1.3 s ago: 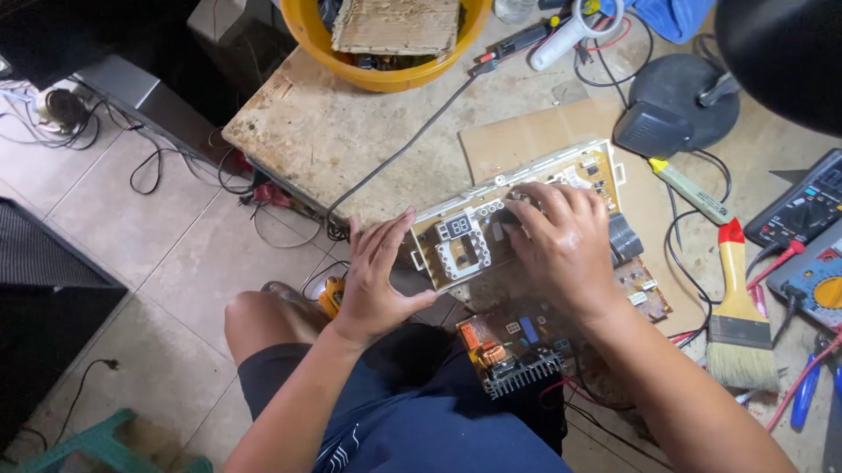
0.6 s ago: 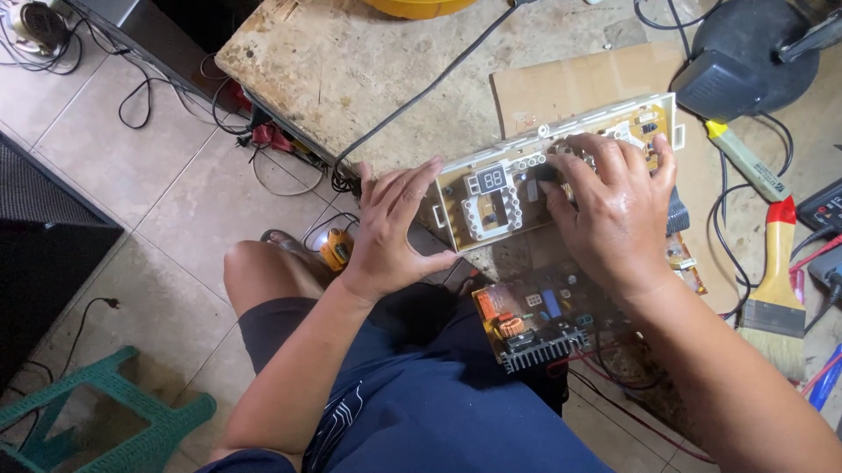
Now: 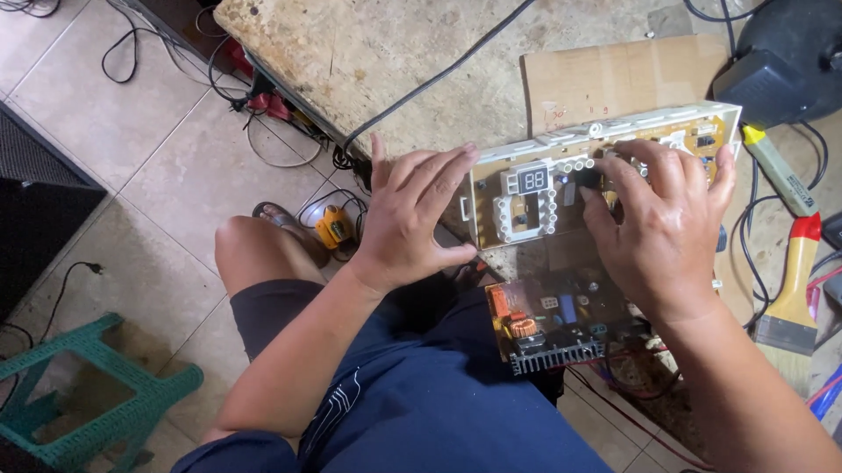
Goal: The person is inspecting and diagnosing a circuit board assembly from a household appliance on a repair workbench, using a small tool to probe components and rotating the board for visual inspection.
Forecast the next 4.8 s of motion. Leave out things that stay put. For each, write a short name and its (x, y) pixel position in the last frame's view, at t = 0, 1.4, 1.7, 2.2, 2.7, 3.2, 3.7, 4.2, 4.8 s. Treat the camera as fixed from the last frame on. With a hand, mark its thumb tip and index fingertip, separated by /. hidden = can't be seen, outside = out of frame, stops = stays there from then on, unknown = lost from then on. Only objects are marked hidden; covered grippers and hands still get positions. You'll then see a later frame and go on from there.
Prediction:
yellow circuit board with digital display: (592, 191) (666, 302) (674, 298) (599, 179) (591, 184) (605, 185) (587, 186) (620, 213) (644, 284)
white plastic housing: (595, 173) (593, 127) (574, 133) (546, 154) (537, 155) (560, 147) (577, 145) (606, 95) (505, 76)
brown circuit board with black heatsink: (599, 309) (576, 304) (579, 309) (629, 310) (608, 306) (631, 316) (611, 317) (636, 330) (625, 317)
left hand: (481, 243)/(473, 155) (450, 191)/(450, 181) (449, 193)/(442, 165) (455, 232)/(435, 146) (449, 236)/(438, 151) (449, 236)/(440, 150) (438, 218)/(456, 116) (407, 70)/outside (357, 81)/outside
right hand: (590, 189)/(602, 163) (701, 315)/(713, 324) (685, 314)/(699, 321) (600, 182)/(610, 158) (719, 228)/(737, 201) (579, 216)/(623, 161) (609, 198)/(611, 160) (607, 223)/(600, 207) (650, 312)/(635, 305)

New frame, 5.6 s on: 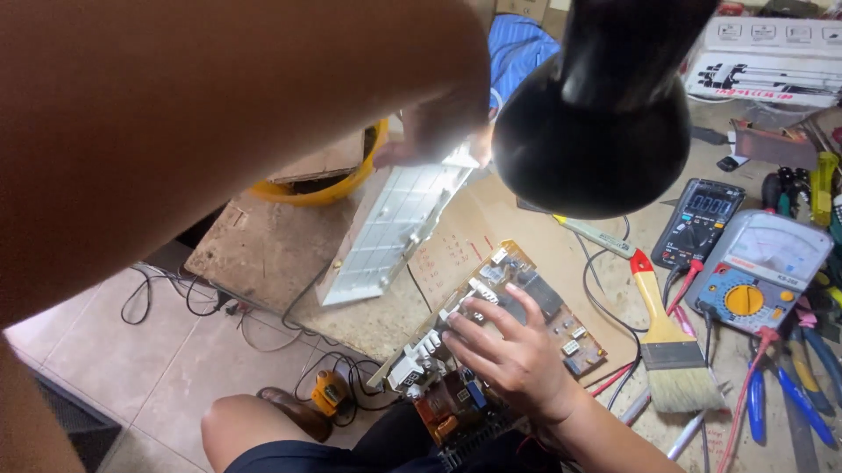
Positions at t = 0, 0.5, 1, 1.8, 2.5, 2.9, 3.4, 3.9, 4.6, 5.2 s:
yellow circuit board with digital display: (451, 322) (453, 316) (453, 318) (445, 318) (457, 293) (454, 280) (458, 277) (453, 282) (460, 281) (468, 275)
white plastic housing: (415, 220) (420, 232) (433, 246) (437, 239) (429, 240) (456, 253) (466, 267) stops
right hand: (455, 336)/(444, 336) (451, 327)/(440, 322) (461, 317)/(443, 304) (450, 324)/(433, 300) (463, 293)/(450, 267) (463, 271)/(459, 261) (464, 274)/(457, 256) (460, 287)/(451, 262) (472, 282)/(461, 261) (476, 284)/(469, 255)

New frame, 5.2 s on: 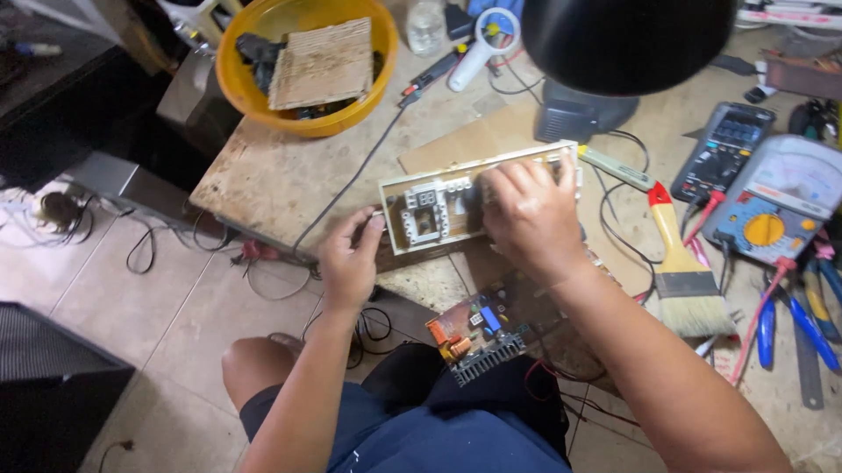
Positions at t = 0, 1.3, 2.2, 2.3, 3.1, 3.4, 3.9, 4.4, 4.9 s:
yellow circuit board with digital display: (483, 200) (480, 196) (474, 193) (476, 192) (475, 189) (450, 194) (429, 206) (463, 190) (475, 192)
white plastic housing: (480, 197) (481, 196) (474, 195) (476, 194) (475, 189) (451, 196) (429, 208) (461, 192) (475, 194)
utility knife with yellow tip: (614, 168) (614, 168) (624, 156) (635, 155) (480, 160) (479, 159) (477, 159) (475, 158) (504, 171)
left hand: (389, 222)/(382, 212) (393, 231)/(376, 204) (394, 222)/(378, 193) (393, 224)/(378, 192) (391, 223)/(375, 189) (389, 223)/(372, 189) (391, 224)/(361, 189) (368, 237)/(376, 195) (417, 253)/(372, 160)
right hand: (491, 210)/(486, 178) (500, 207)/(501, 165) (618, 170)/(631, 156) (627, 161)/(642, 143) (490, 168)/(475, 159) (428, 168)/(432, 181) (420, 180)/(418, 195) (491, 193)/(478, 147) (516, 193)/(507, 169)

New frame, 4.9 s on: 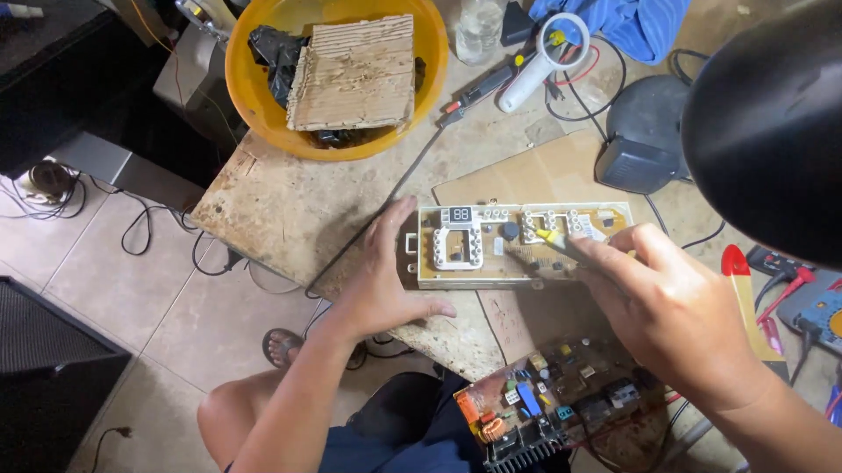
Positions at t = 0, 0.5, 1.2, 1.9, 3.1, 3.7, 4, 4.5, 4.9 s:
yellow circuit board with digital display: (524, 246) (523, 244) (516, 271) (520, 249) (532, 253) (543, 252) (555, 270) hidden hidden
white plastic housing: (524, 247) (523, 246) (516, 269) (519, 254) (534, 263) (548, 271) (568, 311) (528, 303) (525, 292)
brown circuit board with black heatsink: (563, 392) (563, 392) (563, 392) (563, 392) (570, 390) (571, 386) (591, 397) (565, 364) (543, 318)
utility knife with yellow tip: (579, 252) (624, 224) (509, 251) (698, 239) (698, 253) stops
left hand: (452, 315)/(407, 199) (447, 314)/(413, 200) (419, 290)/(433, 283) (368, 258)/(311, 196) (541, 298)/(527, 296) (543, 289)/(544, 289) (555, 290)/(561, 282) (529, 265)/(530, 252) (537, 238)/(530, 249)
right hand: (585, 271)/(578, 242) (617, 256)/(623, 210) (531, 269)/(503, 251) (706, 257)/(708, 227) (600, 442)/(586, 417) (606, 430)/(594, 422) (615, 469)/(598, 446) (618, 423)/(590, 402) (587, 359)/(560, 342)

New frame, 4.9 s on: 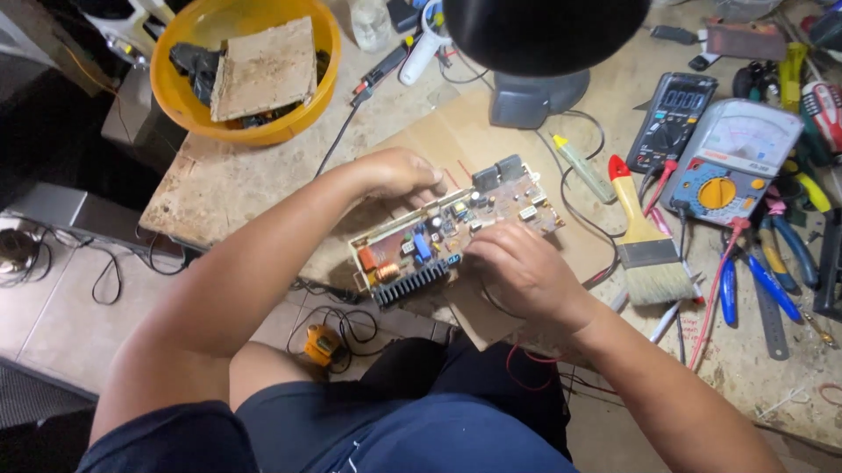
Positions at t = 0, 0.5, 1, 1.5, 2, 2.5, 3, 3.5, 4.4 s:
white plastic housing: (441, 221) (455, 231) (455, 231) (455, 231) (447, 231) (450, 235) (450, 236) (452, 235) (448, 242)
left hand: (443, 174)/(444, 189) (381, 182)/(391, 173) (224, 319)/(229, 303) (377, 326)/(323, 274) (398, 310)/(351, 226) (389, 312)/(350, 233) (393, 313)/(350, 238) stops
right hand: (492, 257)/(465, 245) (478, 249)/(463, 235) (578, 250)/(581, 232) (627, 205)/(628, 187) (458, 270)/(446, 235) (432, 268)/(414, 251) (426, 252)/(408, 246) (532, 201)/(531, 176) (503, 227)/(499, 227)

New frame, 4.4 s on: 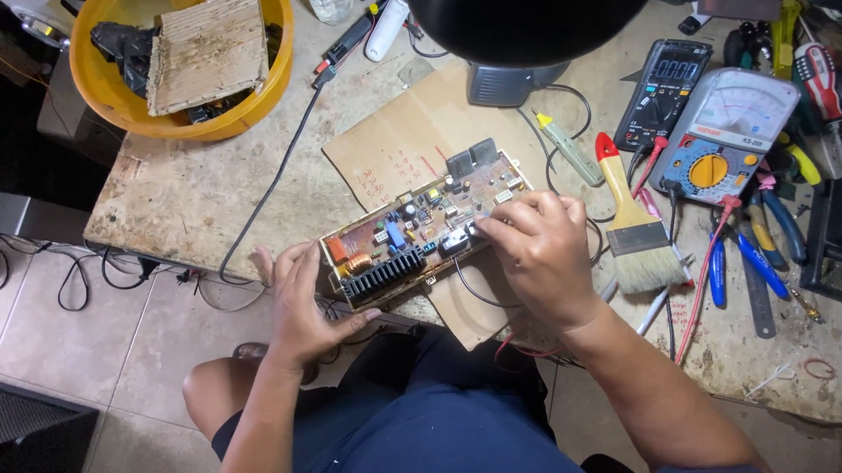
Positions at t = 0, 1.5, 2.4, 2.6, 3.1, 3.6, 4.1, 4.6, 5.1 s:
white plastic housing: (426, 239) (431, 225) (440, 233) (440, 233) (440, 233) (440, 233) (453, 255) (455, 254) (452, 232)
brown circuit board with black heatsink: (429, 229) (420, 193) (435, 229) (435, 229) (443, 226) (451, 225) (451, 225) (452, 227) (436, 209)
black wire lead: (484, 300) (419, 294) (463, 316) (463, 316) (463, 316) (456, 299) (461, 288) (460, 271) (495, 280)
left hand: (376, 321)/(326, 239) (346, 281)/(308, 231) (372, 337)/(307, 230) (386, 303)/(342, 236) (416, 276)/(404, 240) (373, 288)/(435, 267) (383, 273)/(388, 273) (335, 275)/(426, 237) (313, 268)/(398, 206)
right hand: (484, 224)/(479, 224) (412, 306)/(405, 265) (482, 305)/(472, 286) (472, 308)/(467, 292) (476, 296)/(473, 285) (449, 331)/(462, 300) (441, 312)/(437, 299) (451, 306)/(440, 289) (488, 295)/(492, 277)

